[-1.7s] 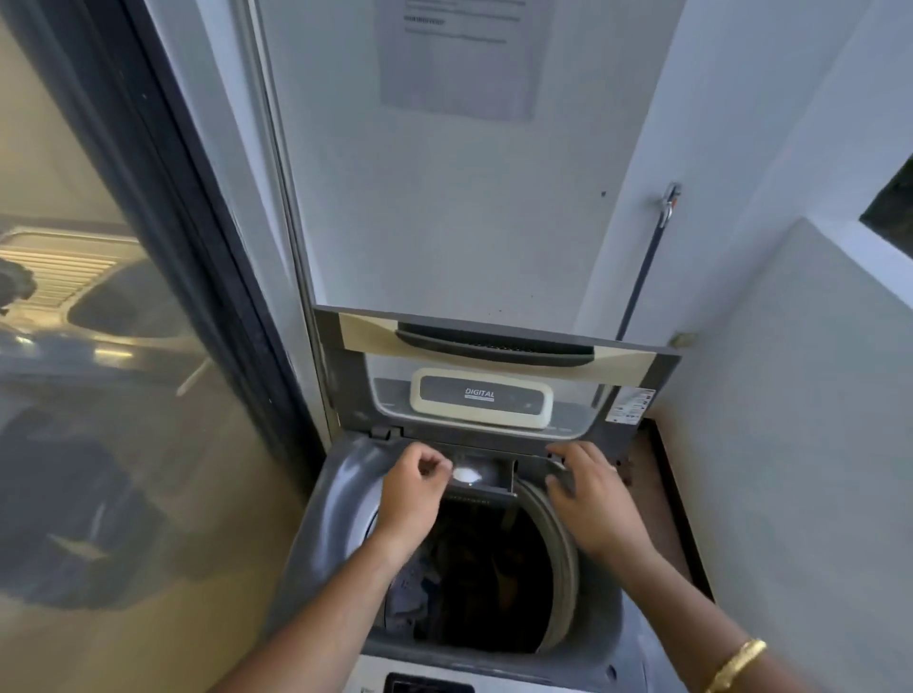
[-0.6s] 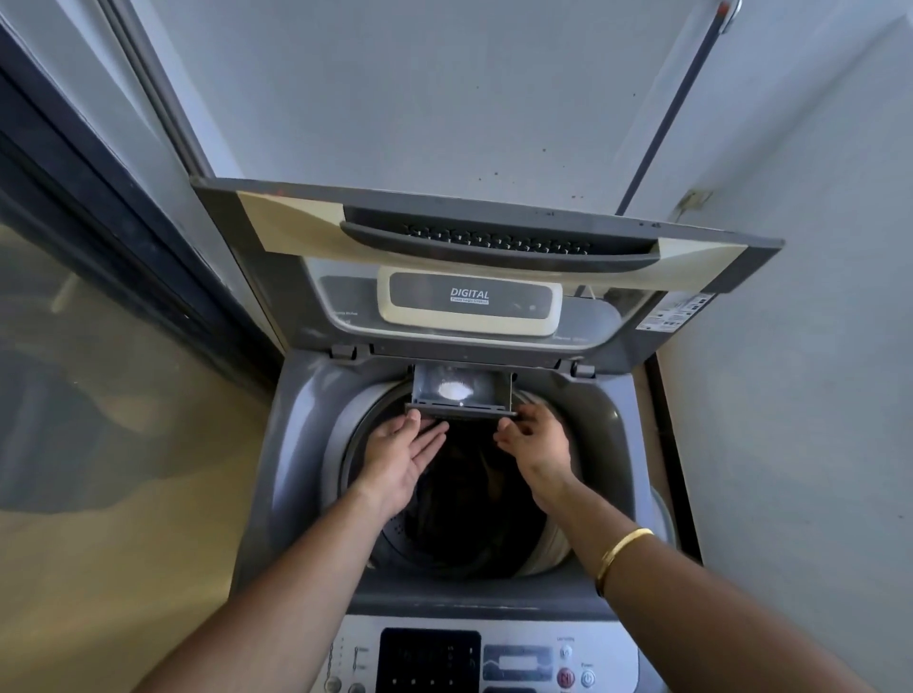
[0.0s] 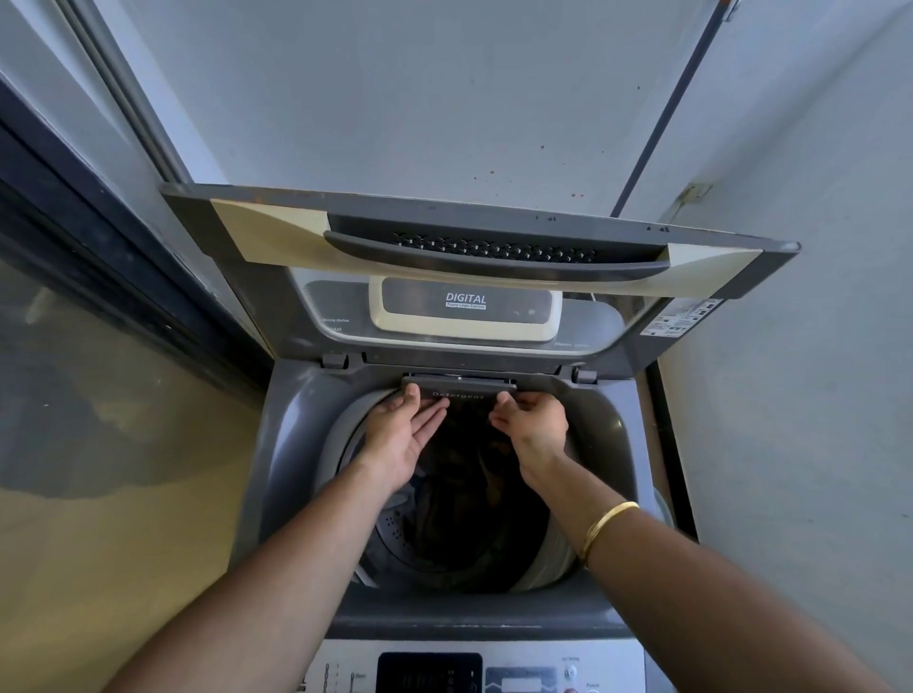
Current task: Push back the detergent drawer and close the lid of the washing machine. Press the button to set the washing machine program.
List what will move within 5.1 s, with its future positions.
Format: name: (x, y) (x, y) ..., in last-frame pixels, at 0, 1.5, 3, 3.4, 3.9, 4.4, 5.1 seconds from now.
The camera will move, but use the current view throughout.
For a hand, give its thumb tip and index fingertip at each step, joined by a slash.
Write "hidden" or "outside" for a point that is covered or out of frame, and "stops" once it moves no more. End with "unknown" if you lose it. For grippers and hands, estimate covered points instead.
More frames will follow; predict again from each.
washing machine lid with glass window: (465, 279) (479, 301) (451, 496) (448, 497) (447, 506) stops
left hand: (417, 390)/(426, 394) (492, 256)/(481, 265) (446, 570)/(435, 578) (415, 603)/(411, 576) (305, 654)/(325, 639) (307, 655)/(340, 651) (303, 657)/(320, 635)
right hand: (503, 395)/(505, 399) (554, 259)/(545, 254) (496, 583)/(490, 587) (521, 589)/(517, 581) outside outside outside

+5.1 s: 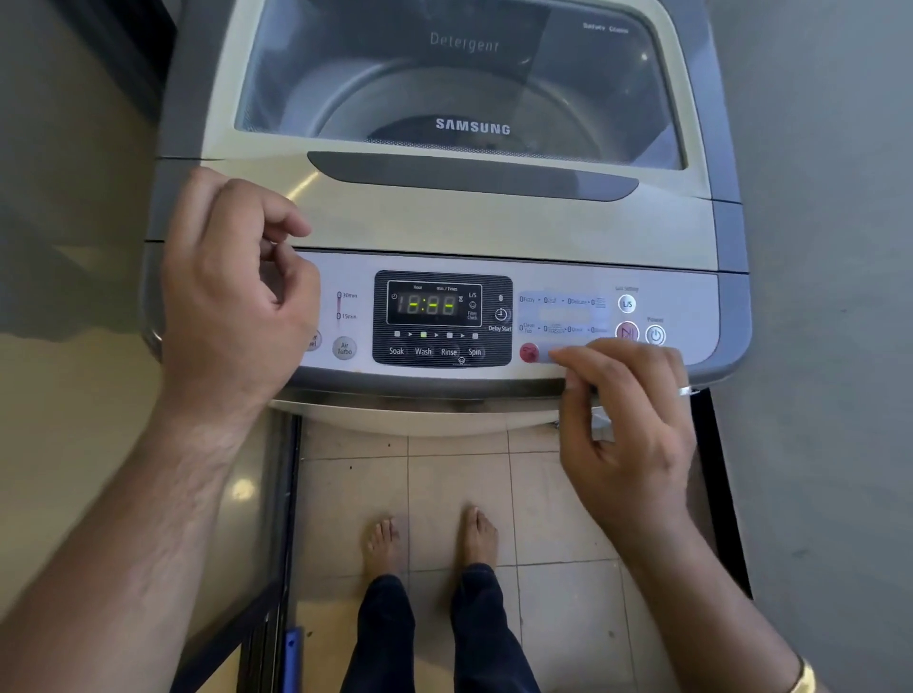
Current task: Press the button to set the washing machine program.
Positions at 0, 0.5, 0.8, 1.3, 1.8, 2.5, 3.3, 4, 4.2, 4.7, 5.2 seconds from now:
left hand: (265, 249)/(288, 230) (256, 255)/(278, 236) (258, 257)/(280, 239) (252, 257)/(273, 237) (253, 257)/(275, 238) (249, 249)/(271, 234) (199, 239)/(223, 212) (192, 230)/(218, 209) (184, 235)/(213, 209) (190, 229)/(222, 210) (235, 237)/(276, 214)
right hand: (599, 370)/(575, 353) (584, 369)/(550, 349) (578, 370)/(549, 354) (583, 366)/(546, 355) (482, 383)/(442, 354) (475, 383)/(441, 352) (354, 389)/(317, 335) (344, 385)/(302, 331) (342, 387)/(299, 335) (374, 387)/(335, 346) (527, 377)/(515, 352)

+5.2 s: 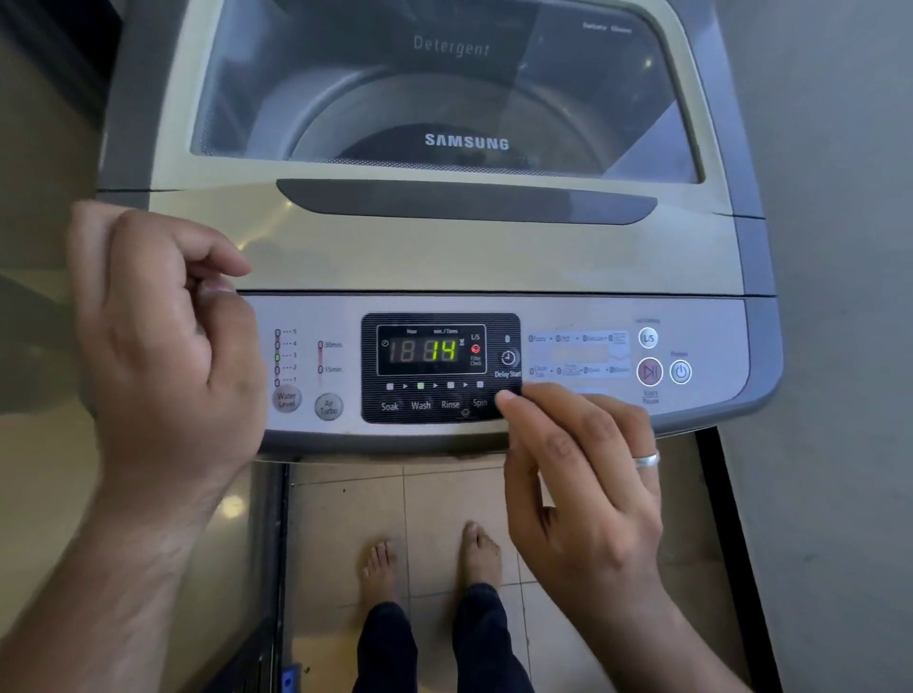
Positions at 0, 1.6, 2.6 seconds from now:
right hand: (540, 423)/(526, 396) (647, 391)/(647, 371) (643, 389)/(622, 357)

